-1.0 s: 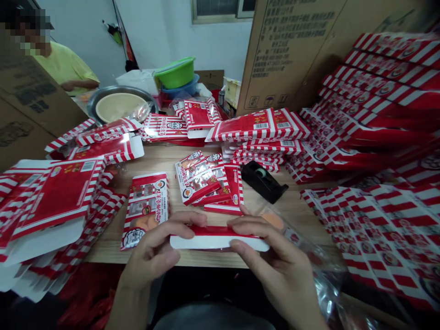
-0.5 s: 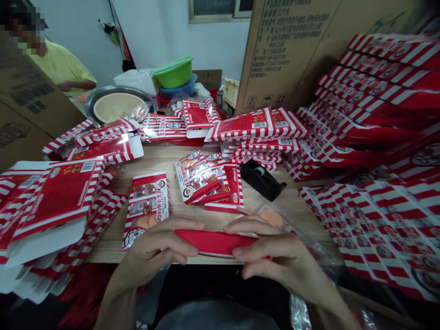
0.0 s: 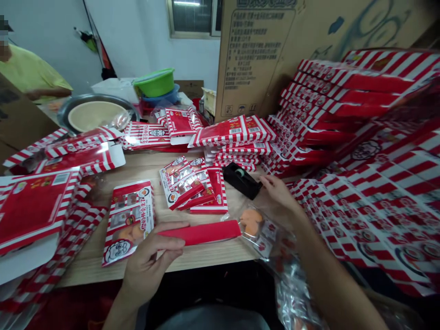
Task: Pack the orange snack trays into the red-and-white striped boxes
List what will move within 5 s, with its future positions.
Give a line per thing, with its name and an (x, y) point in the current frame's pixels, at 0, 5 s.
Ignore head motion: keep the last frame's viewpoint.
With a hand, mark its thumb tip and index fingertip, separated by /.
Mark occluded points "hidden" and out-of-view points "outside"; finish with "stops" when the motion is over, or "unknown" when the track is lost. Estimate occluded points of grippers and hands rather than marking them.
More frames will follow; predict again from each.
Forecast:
red-and-white striped snack box: (199, 234) (124, 213)
flat red-and-white striped box: (184, 183) (174, 204)
left hand: (177, 243)/(182, 245) (163, 201)/(159, 195)

